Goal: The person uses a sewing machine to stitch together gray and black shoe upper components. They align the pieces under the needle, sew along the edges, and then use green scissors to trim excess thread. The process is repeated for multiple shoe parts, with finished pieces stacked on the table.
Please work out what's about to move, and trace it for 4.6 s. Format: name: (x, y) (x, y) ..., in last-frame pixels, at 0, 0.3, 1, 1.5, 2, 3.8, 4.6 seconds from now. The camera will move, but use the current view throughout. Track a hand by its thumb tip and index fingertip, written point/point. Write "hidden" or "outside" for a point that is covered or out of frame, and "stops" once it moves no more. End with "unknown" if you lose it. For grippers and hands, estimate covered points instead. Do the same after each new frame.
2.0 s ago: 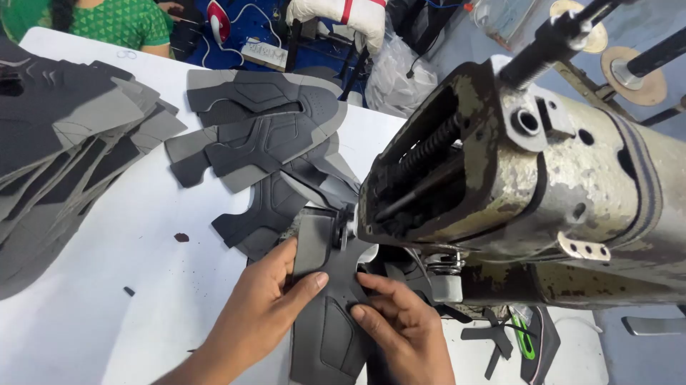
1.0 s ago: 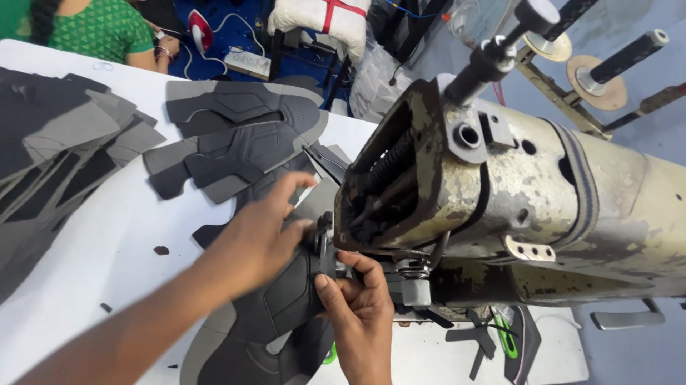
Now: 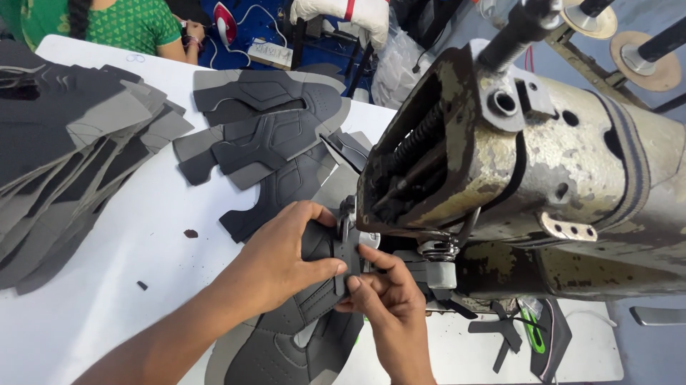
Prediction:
gray and black shoe upper: (303, 305) (306, 302) (288, 278) (296, 276) (342, 271) (350, 262) (367, 272)
gray and black shoe upper: (345, 150) (345, 150) (345, 150) (345, 150) (345, 150) (202, 117) (184, 81)
green scissors: (359, 326) (359, 326) (359, 326) (359, 326) (359, 326) (359, 326) (307, 327)
left hand: (342, 267)/(324, 223) (344, 270)/(330, 220) (342, 247)/(339, 197) (354, 226)/(346, 179) (347, 220)/(346, 205) (207, 118)/(299, 137) (227, 167)/(232, 161)
right hand: (355, 281)/(362, 249) (356, 286)/(364, 254) (357, 254)/(362, 238) unknown

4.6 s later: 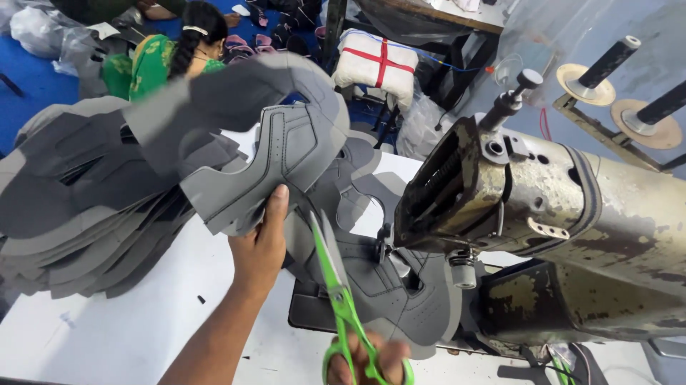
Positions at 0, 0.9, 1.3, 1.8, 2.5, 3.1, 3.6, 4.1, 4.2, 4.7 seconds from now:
gray and black shoe upper: (386, 289) (376, 290) (372, 279) (369, 272) (369, 265) (387, 274) (374, 269) (374, 266) (374, 264) (362, 241)
gray and black shoe upper: (263, 134) (312, 166) stops
green scissors: (343, 305) (370, 349) (375, 312) stops
left hand: (282, 194)/(284, 189) (359, 286)/(356, 274) (363, 321)/(359, 276) (364, 308)/(354, 272) (365, 274)/(358, 235) (374, 296)/(365, 258) (368, 290)/(350, 301) (366, 278)/(367, 285) (369, 277)/(367, 285) (364, 260)/(365, 270)
right hand: (411, 345)/(345, 350) (381, 359)/(388, 338) (421, 295)/(430, 267) (407, 279)/(411, 260) (409, 262)/(402, 255) (416, 280)/(416, 271) (412, 282)/(414, 266) stops

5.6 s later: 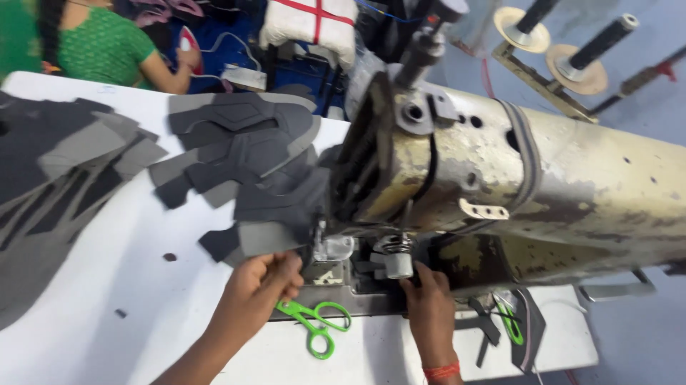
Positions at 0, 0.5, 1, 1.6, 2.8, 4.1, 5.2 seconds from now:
gray and black shoe upper: (43, 139) outside outside (307, 358) (338, 378) (318, 376) (315, 366)
black Y-shaped overlay strip: hidden hidden hidden (502, 344) (335, 302) (320, 308) (297, 304)
left hand: (290, 265)/(295, 275) outside outside (291, 368)/(293, 322) (309, 325)/(316, 311) (289, 314)/(285, 337) (300, 338)/(293, 330)

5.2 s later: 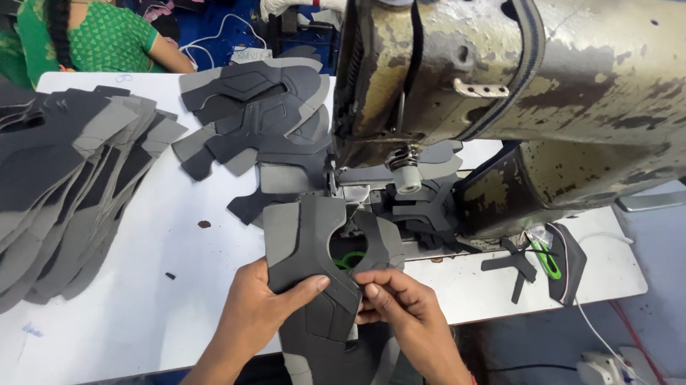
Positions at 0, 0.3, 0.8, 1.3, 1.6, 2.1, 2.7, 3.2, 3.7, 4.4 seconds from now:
gray and black shoe upper: (327, 289) (327, 288) (329, 287) (330, 287) (332, 286) (329, 288) (329, 288) (332, 295) (340, 292) (342, 297)
black Y-shaped overlay strip: (316, 255) (317, 253) (320, 252) (321, 251) (324, 251) (321, 254) (320, 255) (325, 265) (342, 256) (345, 266)
left hand: (321, 283)/(315, 279) (321, 279)/(316, 278) (323, 280)/(318, 281) (322, 277)/(319, 283) (306, 271)/(309, 287) (336, 292)/(327, 287) (333, 291)/(329, 285) (338, 300)/(335, 286) (319, 283)/(289, 229) (315, 296)/(302, 298)
right hand: (374, 286)/(357, 280) (374, 287)/(357, 279) (372, 290)/(359, 280) (366, 297)/(362, 282) (367, 298)/(363, 282) (366, 298)/(361, 283) (377, 288)/(360, 278) (360, 300)/(349, 282) (372, 298)/(366, 282) (374, 304)/(369, 285)

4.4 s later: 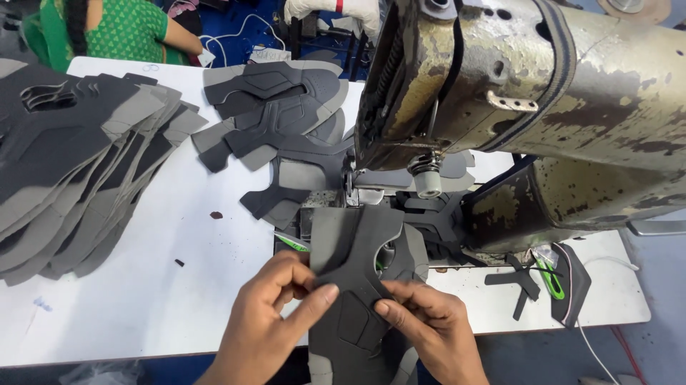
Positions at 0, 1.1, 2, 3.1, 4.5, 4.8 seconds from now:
gray and black shoe upper: (354, 297) (350, 297) (354, 303) (349, 300) (351, 266) (350, 268)
black Y-shaped overlay strip: (359, 267) (353, 265) (353, 272) (346, 272) (352, 242) (352, 242)
left hand: (331, 294)/(317, 296) (323, 264)/(315, 274) (347, 240)/(341, 215) (338, 242)/(335, 223) (348, 200)/(343, 203) (348, 200)/(343, 202)
right hand: (384, 306)/(380, 288) (381, 302)/(376, 285) (381, 310)/(379, 294) (368, 311)/(367, 280) (382, 290)/(381, 260) (381, 286)/(379, 259)

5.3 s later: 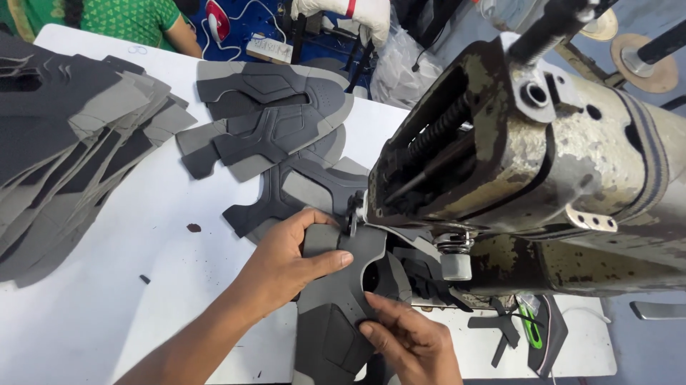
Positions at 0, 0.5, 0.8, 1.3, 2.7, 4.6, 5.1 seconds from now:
gray and black shoe upper: (341, 310) (345, 296) (346, 292) (320, 293) (295, 307) (335, 293) (352, 295)
black Y-shaped overlay strip: (345, 281) (351, 266) (349, 261) (343, 245) (333, 247) (323, 200) (338, 197)
left hand: (349, 257)/(341, 237) (342, 268)/(311, 213) (329, 262)/(314, 209) (330, 225)/(321, 182) (337, 258)/(325, 213) (333, 242)/(330, 177) (349, 245)/(344, 185)
right hand: (369, 331)/(369, 296) (375, 302)/(372, 275) (373, 297)/(370, 271) (360, 279)/(365, 257) (354, 274)/(356, 252) (324, 348)/(332, 317) (331, 348)/(341, 310)

